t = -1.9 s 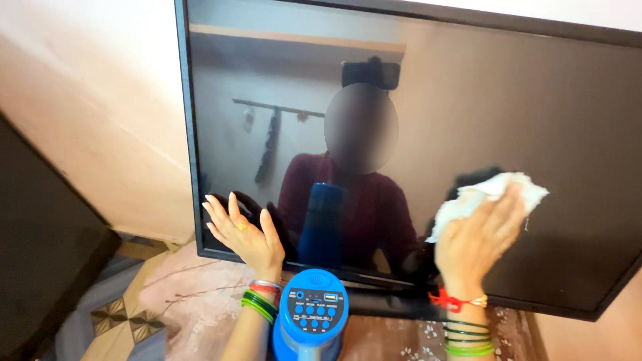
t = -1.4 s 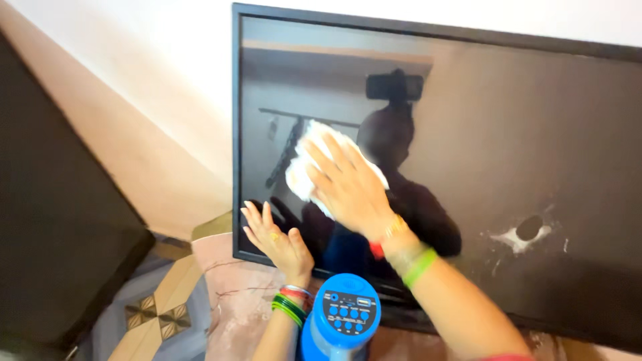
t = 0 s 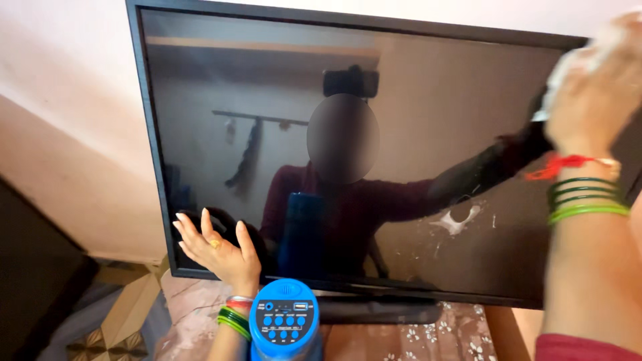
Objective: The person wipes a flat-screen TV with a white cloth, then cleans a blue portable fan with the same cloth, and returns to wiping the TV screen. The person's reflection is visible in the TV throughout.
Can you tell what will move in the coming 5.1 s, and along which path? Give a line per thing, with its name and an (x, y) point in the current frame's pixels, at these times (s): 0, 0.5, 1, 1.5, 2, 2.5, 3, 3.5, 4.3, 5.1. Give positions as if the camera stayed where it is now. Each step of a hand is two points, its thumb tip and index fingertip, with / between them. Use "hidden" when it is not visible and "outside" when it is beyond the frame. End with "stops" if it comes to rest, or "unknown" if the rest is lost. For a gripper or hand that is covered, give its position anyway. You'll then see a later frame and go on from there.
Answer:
white cloth: (587, 62) (562, 88) (537, 113) (251, 218) (223, 214) (522, 134) (521, 139) (227, 214) (497, 210) (397, 202)
left hand: (241, 221)/(203, 210) (239, 224)/(201, 212) (240, 223)/(202, 212) (231, 248)/(179, 229) (234, 250)/(183, 227) (233, 244)/(186, 226) (237, 236)/(194, 220) (235, 244)/(194, 226) (233, 233)/(197, 220) (233, 232)/(199, 219)

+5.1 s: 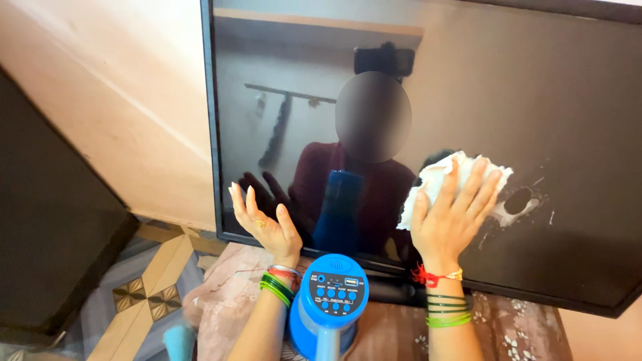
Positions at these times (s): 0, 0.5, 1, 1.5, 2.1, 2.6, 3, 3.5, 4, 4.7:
white cloth: (451, 187) (567, 206) (564, 207) (564, 206) (434, 188) (342, 211) (497, 184) (538, 191) (536, 189) (524, 185)
right hand: (424, 188)/(461, 160) (554, 201)/(605, 192) (553, 199)/(602, 193) (550, 198)/(601, 189) (400, 191)/(431, 161) (323, 229)/(324, 198) (465, 185)/(508, 164) (509, 189)/(562, 174) (510, 183)/(564, 171) (497, 183)/(547, 166)

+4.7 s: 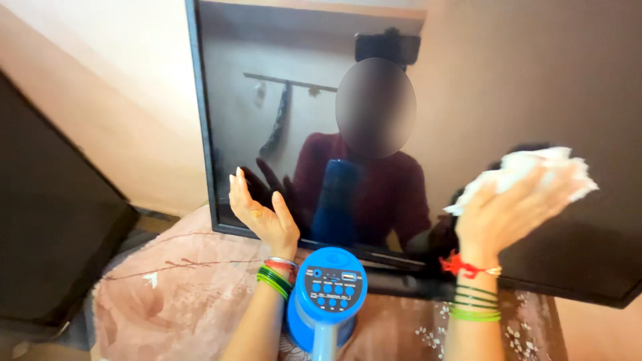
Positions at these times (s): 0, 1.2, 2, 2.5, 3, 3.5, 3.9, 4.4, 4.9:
white cloth: (524, 176) (597, 204) (269, 177) (314, 44) (572, 53) outside outside (332, 61) (295, 219)
left hand: (278, 192)/(240, 175) (273, 192)/(232, 181) (282, 215)/(240, 193) (280, 202)/(237, 187) (272, 199)/(232, 184) (270, 197)/(231, 182) (267, 203)/(212, 199) (235, 220)/(198, 207) (234, 224)/(195, 209)
right hand: (496, 175)/(548, 157) (584, 190)/outside (259, 202)/(228, 180) (290, 76)/(275, 21) (543, 66)/(587, 11) (618, 209)/outside (614, 222)/outside (297, 111)/(309, 34) (300, 252)/(264, 234)

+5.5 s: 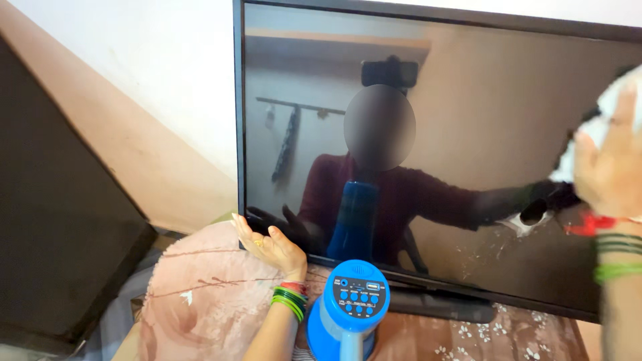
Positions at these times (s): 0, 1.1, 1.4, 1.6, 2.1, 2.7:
white cloth: (605, 128) (382, 77) (537, 73) outside outside (443, 254)
left hand: (271, 225)/(239, 215) (270, 224)/(239, 215) (265, 223)/(233, 216) (264, 222)/(233, 214) (261, 220)/(232, 213) (258, 220)/(233, 214)
right hand: (567, 139)/(616, 95) (362, 114)/(352, 65) (500, 99)/(514, 46) (614, 92)/outside outside (422, 279)/(422, 246)

